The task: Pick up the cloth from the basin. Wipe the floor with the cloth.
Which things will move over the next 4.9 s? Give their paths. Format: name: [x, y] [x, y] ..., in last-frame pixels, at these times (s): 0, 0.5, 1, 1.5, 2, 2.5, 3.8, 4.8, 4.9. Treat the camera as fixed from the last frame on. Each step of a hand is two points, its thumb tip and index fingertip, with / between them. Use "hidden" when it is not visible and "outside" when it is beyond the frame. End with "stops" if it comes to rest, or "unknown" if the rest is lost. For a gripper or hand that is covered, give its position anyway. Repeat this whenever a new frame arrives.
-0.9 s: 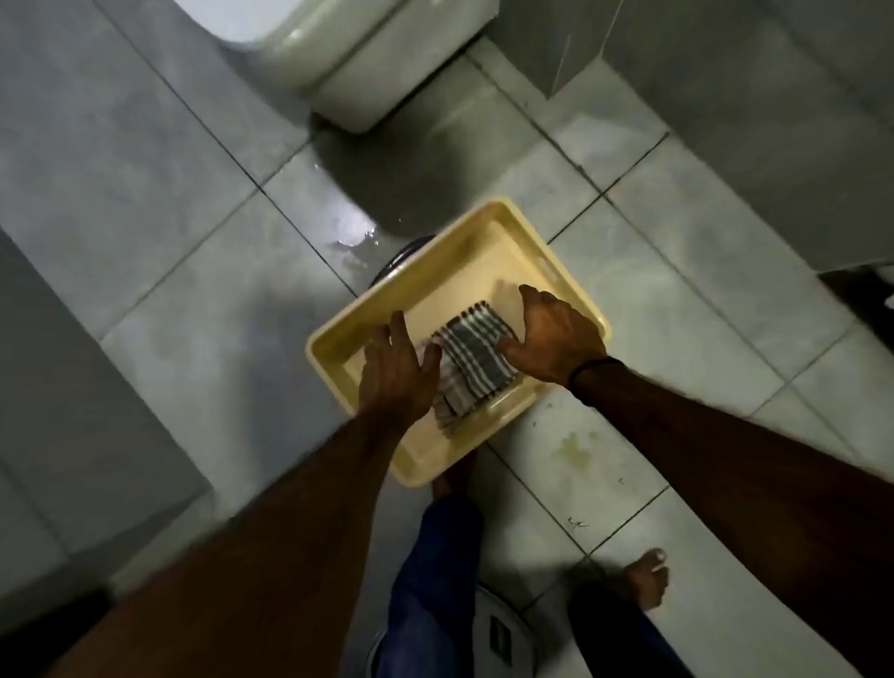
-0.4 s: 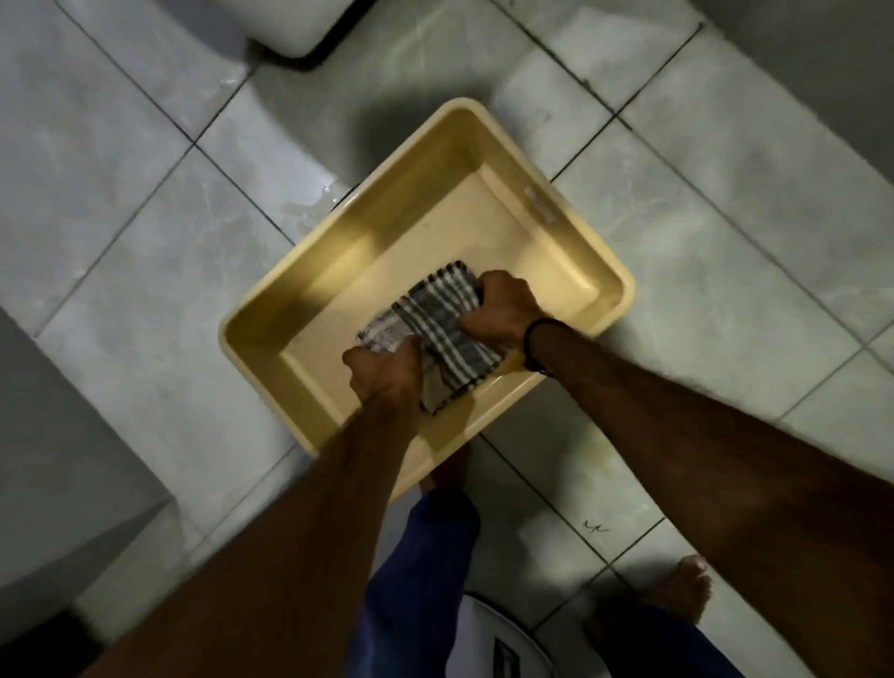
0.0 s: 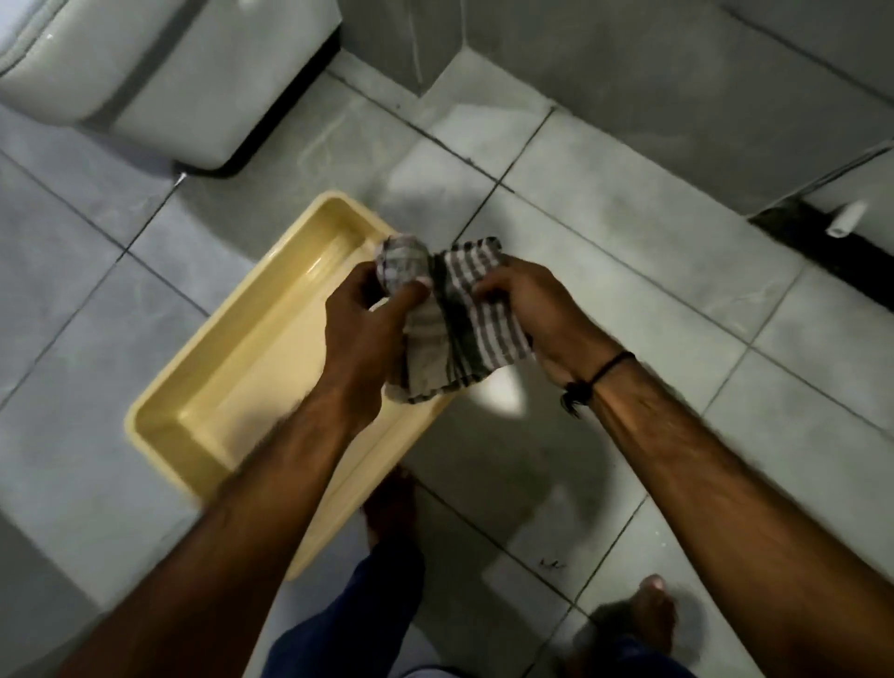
checkered cloth: [450, 319] [627, 390] [642, 501] [612, 481] [524, 498] [609, 488] [610, 514] [570, 503] [591, 498]
left hand: [433, 274]/[430, 261] [582, 343]/[583, 336] [510, 466]/[511, 423] [473, 469]/[468, 430] stops
right hand: [487, 278]/[468, 276] [623, 367]/[612, 365] [638, 473]/[636, 481] [578, 486]/[609, 457] [506, 535]/[505, 494] [567, 487]/[603, 461] [558, 521]/[594, 487] [570, 524]/[567, 492] [587, 520]/[594, 491]

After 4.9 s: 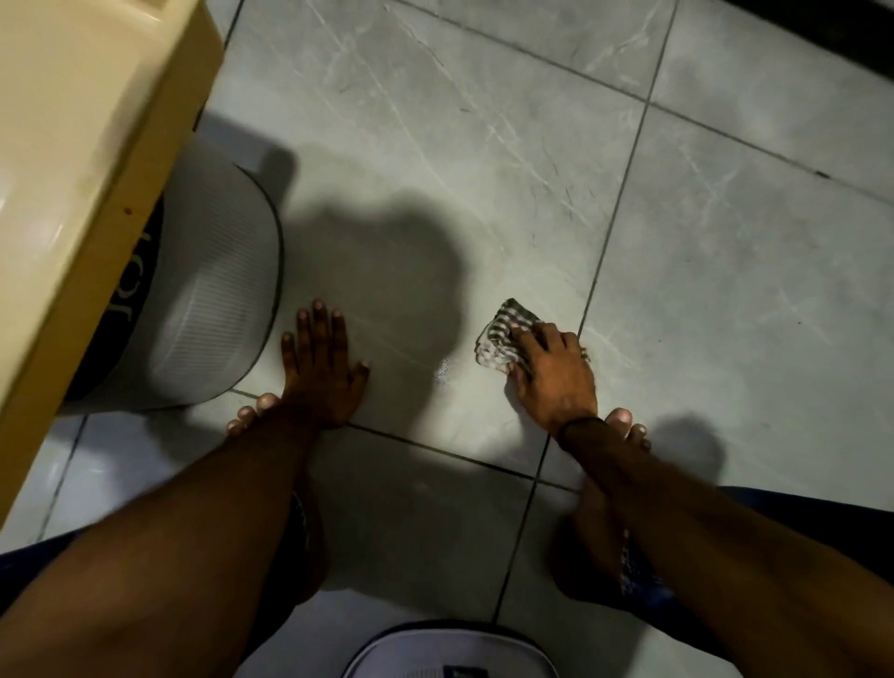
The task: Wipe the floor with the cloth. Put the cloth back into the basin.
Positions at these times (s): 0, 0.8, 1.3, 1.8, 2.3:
checkered cloth: [517, 340] [454, 355] [469, 356] [463, 310] [413, 74]
left hand: [366, 364]/[332, 315] [433, 322]/[421, 321] [456, 325]/[433, 320] [448, 292]/[441, 291] [234, 16]/[229, 34]
right hand: [521, 371]/[520, 335] [448, 331]/[466, 290] [475, 297]/[496, 322] [474, 277]/[476, 281] outside/[480, 61]

